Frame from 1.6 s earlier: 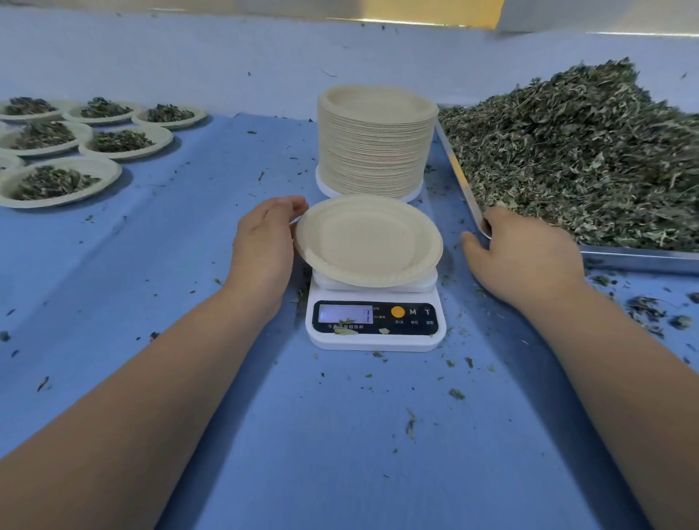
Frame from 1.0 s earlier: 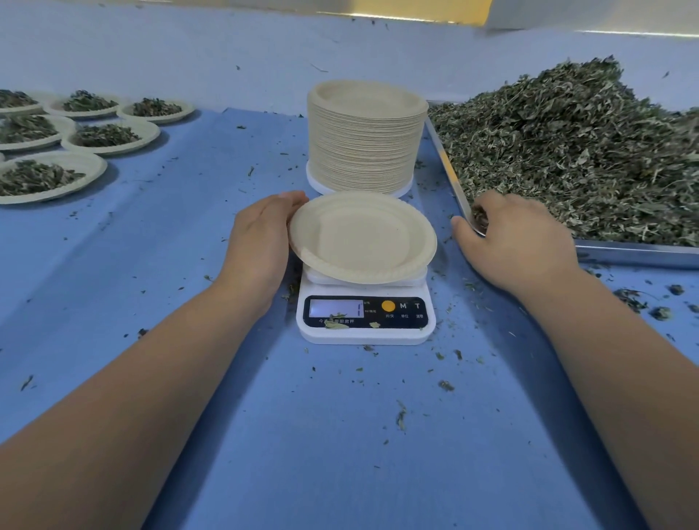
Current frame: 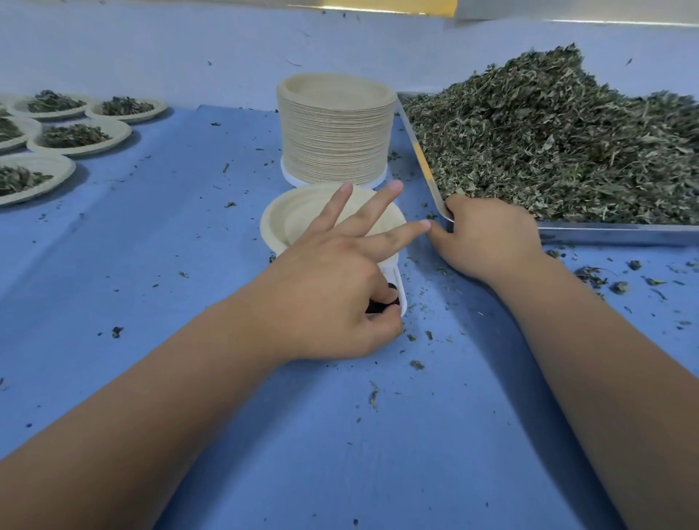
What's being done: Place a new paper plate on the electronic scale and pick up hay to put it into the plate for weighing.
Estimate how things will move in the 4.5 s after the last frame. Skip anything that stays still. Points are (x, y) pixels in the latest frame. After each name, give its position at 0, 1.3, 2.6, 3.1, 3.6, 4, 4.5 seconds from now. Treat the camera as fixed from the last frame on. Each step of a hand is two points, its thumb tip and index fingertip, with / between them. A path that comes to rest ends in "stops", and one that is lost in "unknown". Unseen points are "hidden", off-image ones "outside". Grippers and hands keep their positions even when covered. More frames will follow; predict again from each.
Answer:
handful of dried hay: hidden (467, 184) (333, 231) stops
left hand: (393, 302)/(377, 324) (242, 195)/(266, 181) (266, 192)/(295, 188) (261, 190)/(290, 186) (260, 192)/(286, 189) (257, 194)/(282, 190) (256, 194)/(280, 191)
right hand: (430, 218)/(460, 224) (455, 153)/(474, 188) (344, 148)/(361, 184) (425, 171)/(447, 192) (434, 171)/(460, 191) (444, 172)/(460, 201) (461, 113)/(464, 154)

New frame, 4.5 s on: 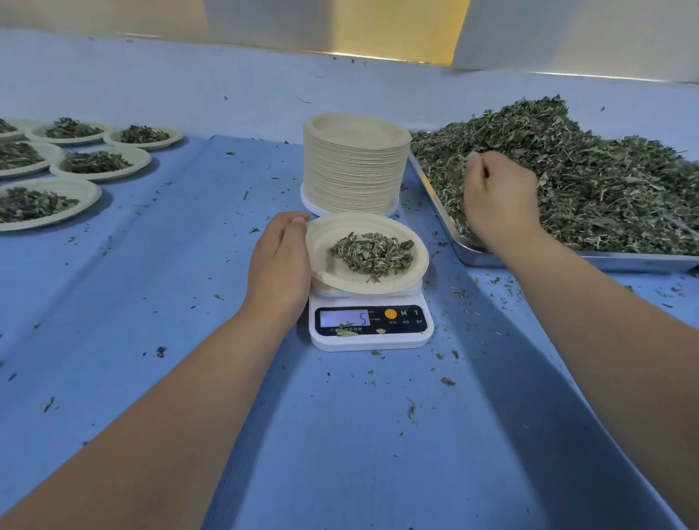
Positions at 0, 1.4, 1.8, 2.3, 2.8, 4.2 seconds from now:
handful of dried hay: (466, 197) (349, 234) (349, 234) (349, 234) (341, 234) (358, 204)
left hand: (291, 222)/(313, 219) (311, 224)/(322, 215) (304, 223)/(321, 207) (320, 224)/(331, 204) (320, 227)/(328, 211) (299, 221)/(321, 212)
right hand: (474, 155)/(476, 190) (433, 234)/(420, 239) (424, 277)/(426, 278) (468, 230)/(476, 238) (342, 242)/(343, 206) (362, 189)/(357, 184)

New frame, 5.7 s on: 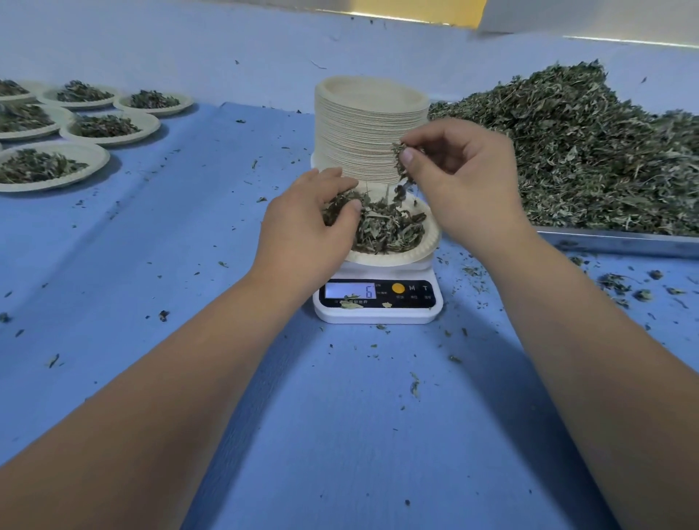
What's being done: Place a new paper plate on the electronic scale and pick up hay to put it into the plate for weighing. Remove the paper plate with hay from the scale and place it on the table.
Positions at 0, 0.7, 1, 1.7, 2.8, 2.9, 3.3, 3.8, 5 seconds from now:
beige paper plate: (379, 226) (379, 226) (379, 226) (379, 226) (379, 226) (376, 224) (372, 221) (198, 209) outside
handful of dried hay: (383, 234) (383, 234) (383, 234) (383, 234) (383, 234) (377, 232) (374, 227) (179, 218) outside
handful of dried hay: (402, 164) (370, 173) (398, 156) (370, 217) (370, 217) (360, 217) (357, 214) (139, 200) outside
left hand: (353, 200)/(357, 180) (383, 195)/(370, 151) (357, 196)/(369, 180) (348, 208)/(367, 193) (316, 184)/(315, 159) (313, 186)/(311, 166) (314, 196)/(322, 213) (107, 169)/(128, 152) outside
right hand: (406, 157)/(403, 145) (380, 171)/(379, 157) (405, 156)/(406, 141) (400, 193)/(389, 178) (426, 201)/(417, 193) (430, 202)/(421, 195) (446, 208)/(422, 207) (275, 209)/(273, 210) outside

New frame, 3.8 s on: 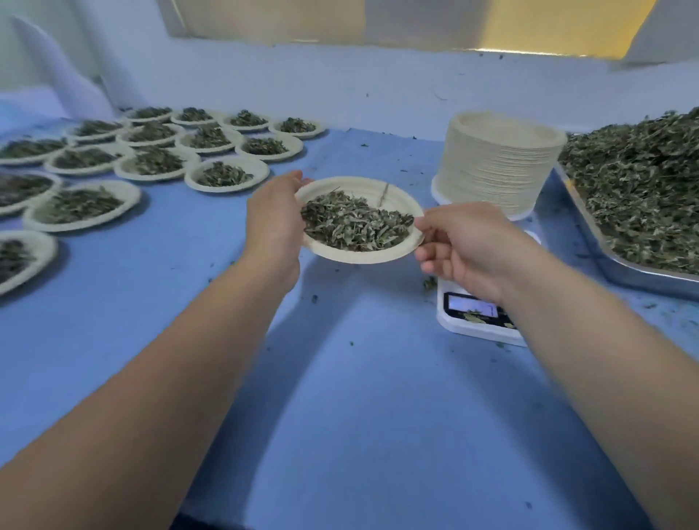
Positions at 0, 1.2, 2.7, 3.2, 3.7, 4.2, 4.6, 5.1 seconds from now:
beige paper plate: (358, 220) (132, 220) hidden (227, 207) (227, 207) (227, 207) hidden hidden
beige paper plate: (508, 131) hidden (532, 127) (534, 119) (525, 216) (488, 248) stops
handful of dried hay: (359, 226) (79, 225) hidden hidden (257, 200) hidden hidden hidden
handful of dried hay: (341, 211) (77, 218) hidden hidden hidden hidden hidden hidden
left hand: (296, 184)/(311, 172) (154, 216)/(170, 204) (491, 153)/(505, 150) (492, 121)/(507, 108) (459, 200)/(469, 192) (406, 234)/(425, 224) (406, 232)/(429, 219) (424, 205)/(430, 203)
right hand: (414, 226)/(411, 226) (209, 219)/(210, 222) (608, 249)/(607, 250) (600, 242)/(600, 233) (564, 241)/(587, 195) (594, 271)/(555, 229) (611, 260)/(597, 230) (604, 251)/(601, 228)

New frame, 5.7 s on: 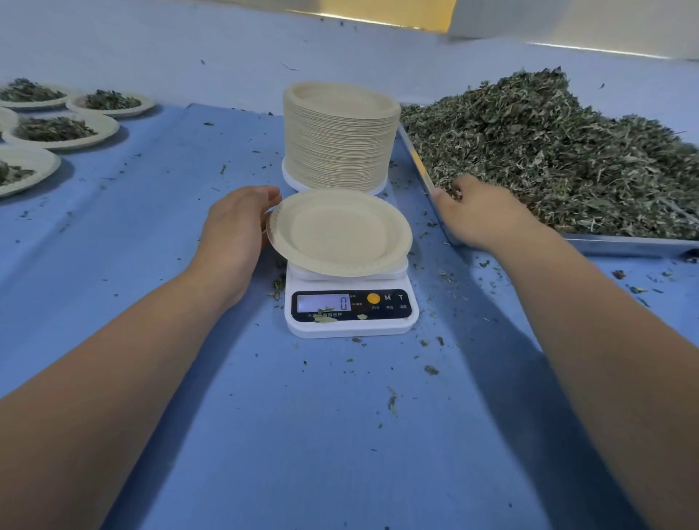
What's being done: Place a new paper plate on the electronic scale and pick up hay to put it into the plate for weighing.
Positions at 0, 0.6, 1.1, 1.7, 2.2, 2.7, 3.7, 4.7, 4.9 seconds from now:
handful of dried hay: hidden hidden hidden hidden hidden (455, 205) (326, 238) (337, 232) (337, 232)
left hand: (266, 196)/(281, 205) (265, 203)/(284, 196) (259, 198)/(284, 195) (259, 198)/(285, 194) (256, 197)/(275, 188) (256, 197)/(277, 190) (258, 195)/(282, 195) (265, 200)/(290, 205) (266, 197)/(292, 203)
right hand: (439, 185)/(460, 188) (434, 188)/(447, 208) (406, 166)/(423, 164) (445, 153)/(469, 182) (416, 197)/(441, 216) (455, 169)/(471, 205) (285, 185)/(300, 199) (429, 211)/(449, 203) (434, 211)/(442, 188)

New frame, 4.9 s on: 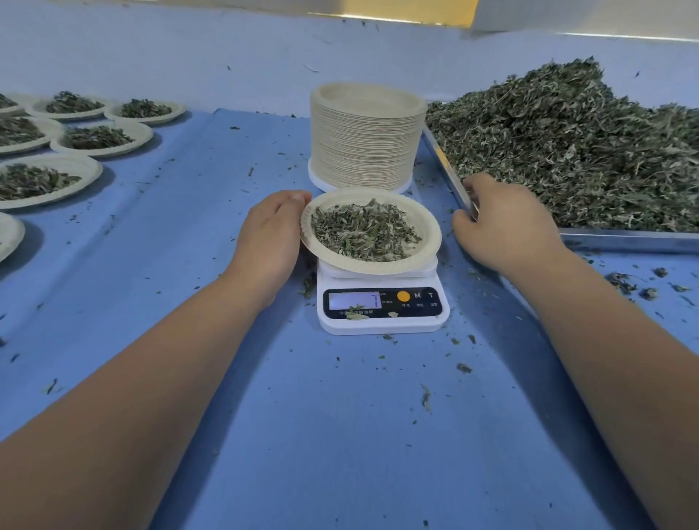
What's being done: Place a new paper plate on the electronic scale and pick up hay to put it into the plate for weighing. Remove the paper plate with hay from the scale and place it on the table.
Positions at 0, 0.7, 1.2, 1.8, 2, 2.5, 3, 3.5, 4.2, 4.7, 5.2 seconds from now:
beige paper plate: (370, 231) (310, 236) outside outside outside outside hidden hidden hidden hidden hidden
handful of dried hay: (365, 231) (303, 236) outside outside outside outside hidden hidden hidden hidden hidden
left hand: (297, 197)/(320, 203) (248, 201)/(262, 205) outside outside outside (177, 185)/(180, 144) (350, 124)/(370, 103) (343, 121)/(362, 114) (346, 120)/(392, 89) (343, 121)/(383, 94) (348, 125)/(407, 86)
right hand: (462, 208)/(470, 185) (339, 248)/(365, 243) outside/(11, 398) outside outside (214, 252)/(225, 214) (456, 208)/(476, 205) (452, 210)/(473, 199) (450, 211)/(470, 202) stops

